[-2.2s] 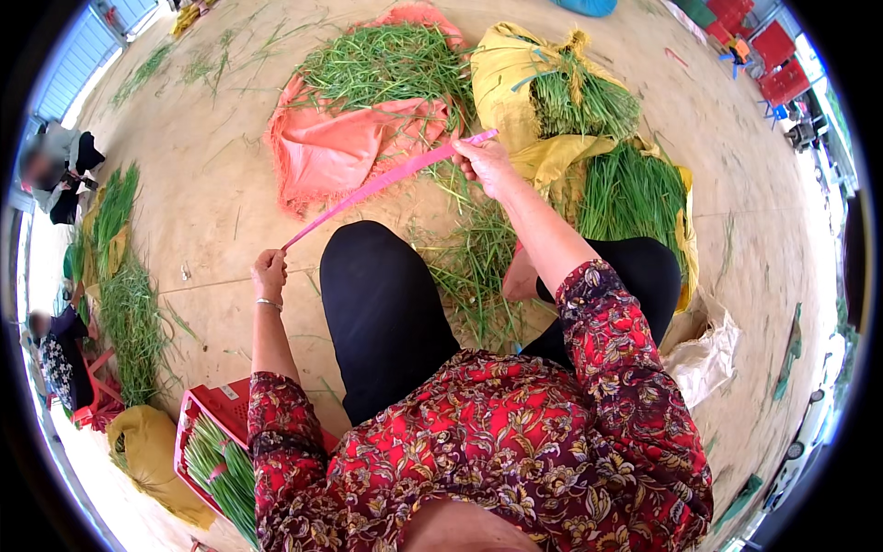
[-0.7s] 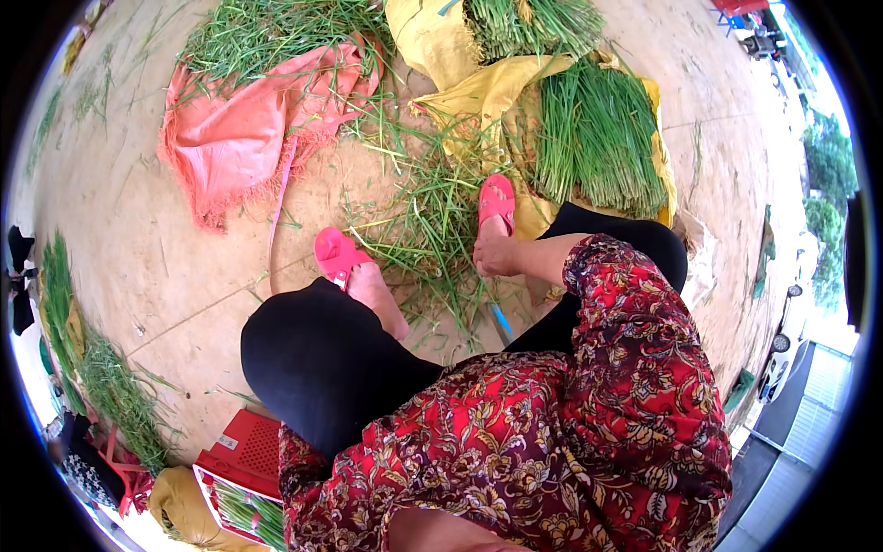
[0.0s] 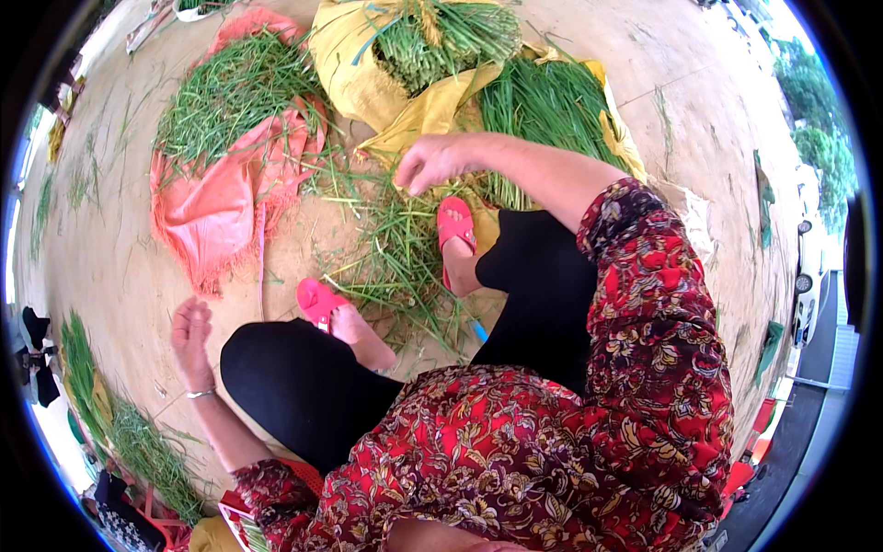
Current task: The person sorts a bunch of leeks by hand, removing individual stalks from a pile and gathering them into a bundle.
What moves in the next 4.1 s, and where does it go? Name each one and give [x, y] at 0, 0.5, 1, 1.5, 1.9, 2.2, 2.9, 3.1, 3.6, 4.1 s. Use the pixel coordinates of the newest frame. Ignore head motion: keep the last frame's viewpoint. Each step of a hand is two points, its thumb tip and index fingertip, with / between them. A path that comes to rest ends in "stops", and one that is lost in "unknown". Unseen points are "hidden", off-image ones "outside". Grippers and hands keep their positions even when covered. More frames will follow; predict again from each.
bunch of green leeks: [502, 145] [502, 145] [501, 136] [499, 135] [504, 132] [506, 123] [562, 100] [540, 96] [482, 47] [258, 209]
left hand: [197, 310]/[195, 299] [325, 317]/[328, 288] [331, 299]/[339, 262] [352, 285]/[366, 238] [366, 313]/[373, 263] [361, 316]/[366, 266] [342, 312]/[347, 267] [346, 296]/[350, 252] [369, 240]/[366, 204] [211, 222]/[295, 155]
right hand: [418, 193]/[400, 179] [492, 184]/[521, 187] [485, 194]/[530, 185] [490, 191]/[507, 189] [496, 183]/[496, 184] [501, 169]/[497, 170] [564, 161]/[563, 157] [593, 159]/[600, 141] [607, 110]/[596, 67] [417, 208]/[347, 175]

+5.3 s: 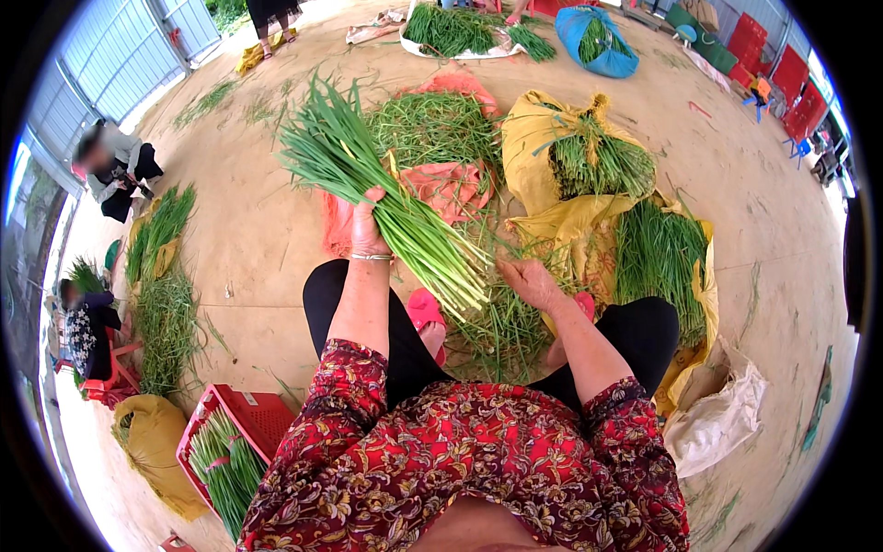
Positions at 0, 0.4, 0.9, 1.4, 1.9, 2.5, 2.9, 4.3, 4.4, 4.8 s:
bunch of green leeks: [382, 200] [414, 192] [551, 194] [503, 258] [549, 235] [478, 272] [477, 229] [487, 232] [489, 232] [494, 246]
left hand: [380, 188]/[393, 175] [437, 221]/[442, 207] [523, 291]/[502, 243] [502, 301]/[505, 292] [490, 250]/[480, 247] [451, 224]/[508, 231] [490, 243]/[504, 240] [488, 278]/[486, 247] [490, 280]/[490, 255] [497, 287]/[498, 268]
right hand: [499, 268]/[512, 285] [518, 242]/[512, 221] [517, 228]/[526, 213] [482, 293]/[505, 276] [527, 234]/[543, 236] [479, 298]/[462, 289] [491, 316]/[467, 286] [554, 179]/[564, 154] [548, 188]/[551, 170] [557, 203]/[556, 202]

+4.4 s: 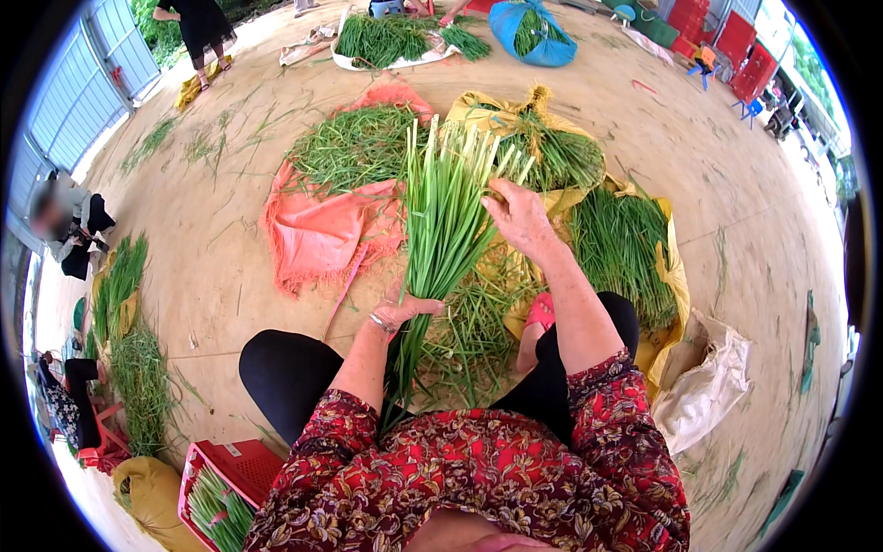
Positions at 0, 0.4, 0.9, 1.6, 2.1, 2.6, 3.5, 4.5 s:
bunch of green leeks: [433, 255] [440, 270] [421, 253] [415, 253] [434, 258] [435, 261] [441, 271] [442, 270]
left hand: [441, 305]/[438, 279] [449, 312]/[448, 291] [439, 291]/[439, 276] [434, 295]/[429, 273] [445, 307]/[446, 285] [440, 311]/[444, 290] [438, 329]/[450, 307] [431, 333]/[445, 324]
right hand: [487, 203]/[489, 183] [500, 217]/[498, 215] [472, 237]/[475, 248] [590, 153]/[583, 162] [477, 216]/[474, 215] [507, 183]/[502, 179] [495, 212]/[495, 215] [481, 226]/[486, 226]

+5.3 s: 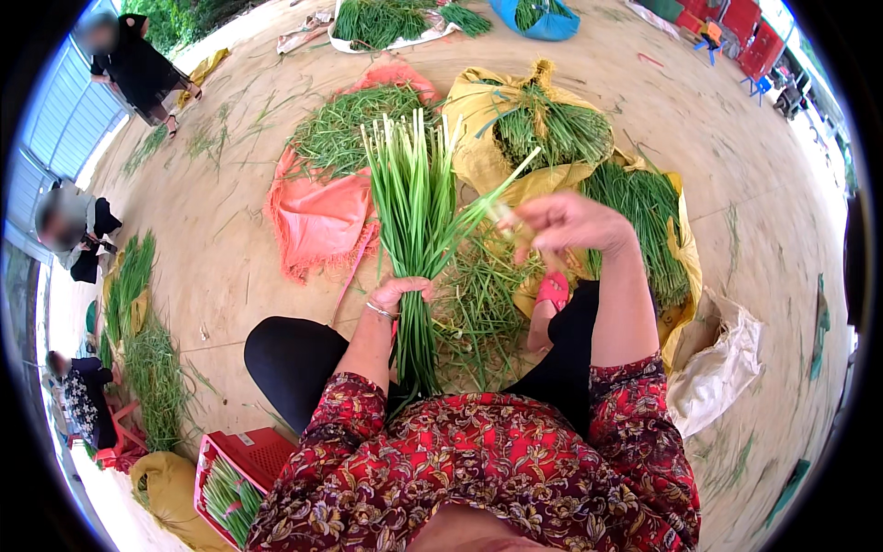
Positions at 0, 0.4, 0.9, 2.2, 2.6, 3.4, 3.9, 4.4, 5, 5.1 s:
bunch of green leeks: [415, 246] [434, 240] [433, 244] [424, 241] [431, 245] [428, 246] [438, 250] [418, 247] [430, 242] [436, 246]
left hand: [427, 283]/[435, 266] [440, 294]/[436, 251] [437, 294]/[439, 265] [429, 292]/[427, 254] [431, 302]/[431, 255] [432, 296]/[431, 260] [430, 311]/[444, 274] [421, 288]/[442, 269] [439, 293]/[444, 263] [439, 300]/[447, 266]
right hand: [551, 230]/[541, 228] [506, 179]/[509, 167] [523, 152]/[526, 151] [587, 149]/[591, 144] [515, 181]/[511, 175] [652, 114]/[652, 107] [500, 188]/[508, 185] [565, 189]/[560, 211] [515, 159]/[516, 164] [533, 134]/[545, 128]

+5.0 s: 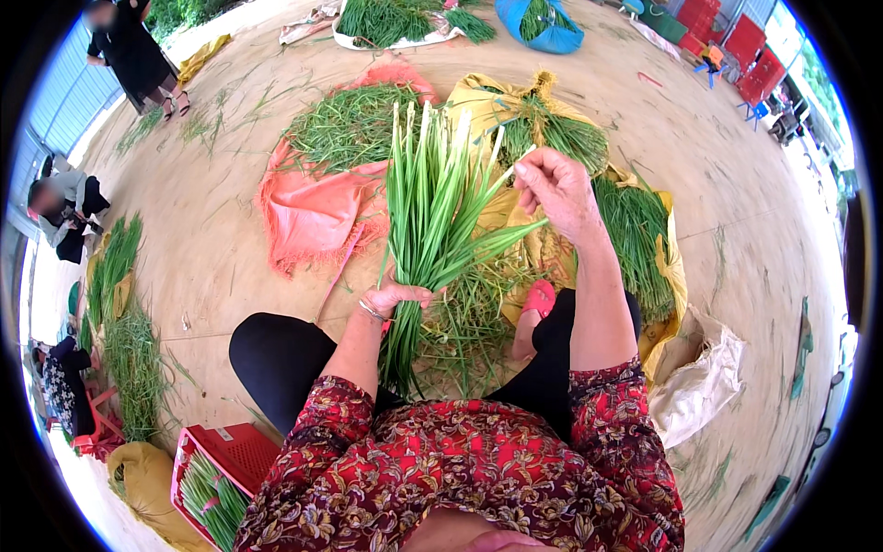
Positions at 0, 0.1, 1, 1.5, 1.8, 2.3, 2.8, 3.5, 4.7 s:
bunch of green leeks: [424, 246] [430, 250] [459, 263] [458, 262] [464, 262] [465, 267] [436, 236] [443, 223] [442, 254]
left hand: [431, 297]/[436, 267] [430, 304]/[439, 270] [444, 320]/[454, 283] [443, 314]/[447, 291] [446, 314]/[451, 293] [442, 307]/[448, 286] [423, 276]/[411, 237] [421, 253]/[422, 209] [455, 294]/[462, 283]
right hand: [518, 169]/[519, 174] [538, 146]/[548, 141] [535, 164]/[546, 176] [509, 176]/[515, 163] [525, 166]/[526, 166] [510, 190]/[517, 176] [569, 127]/[563, 120] [443, 223]/[432, 215] [499, 203]/[502, 210]

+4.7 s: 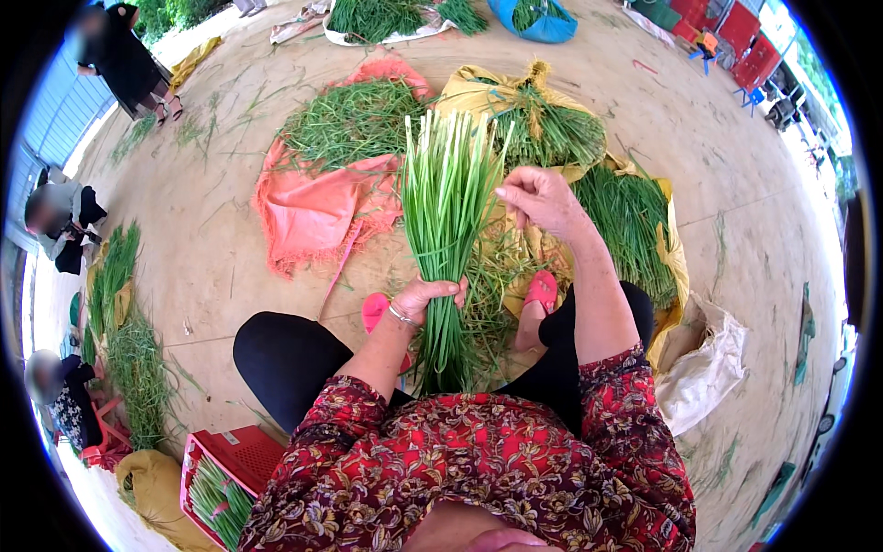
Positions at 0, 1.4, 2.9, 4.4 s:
bunch of green leeks: [443, 248] [437, 249] [457, 267] [448, 259]
left hand: [457, 288]/[463, 277] [451, 288]/[455, 271] [463, 315]/[470, 289] [460, 300]/[465, 280]
right hand: [499, 195]/[502, 202] [507, 182]/[509, 187] [515, 195]/[519, 188] [530, 170]/[523, 175]

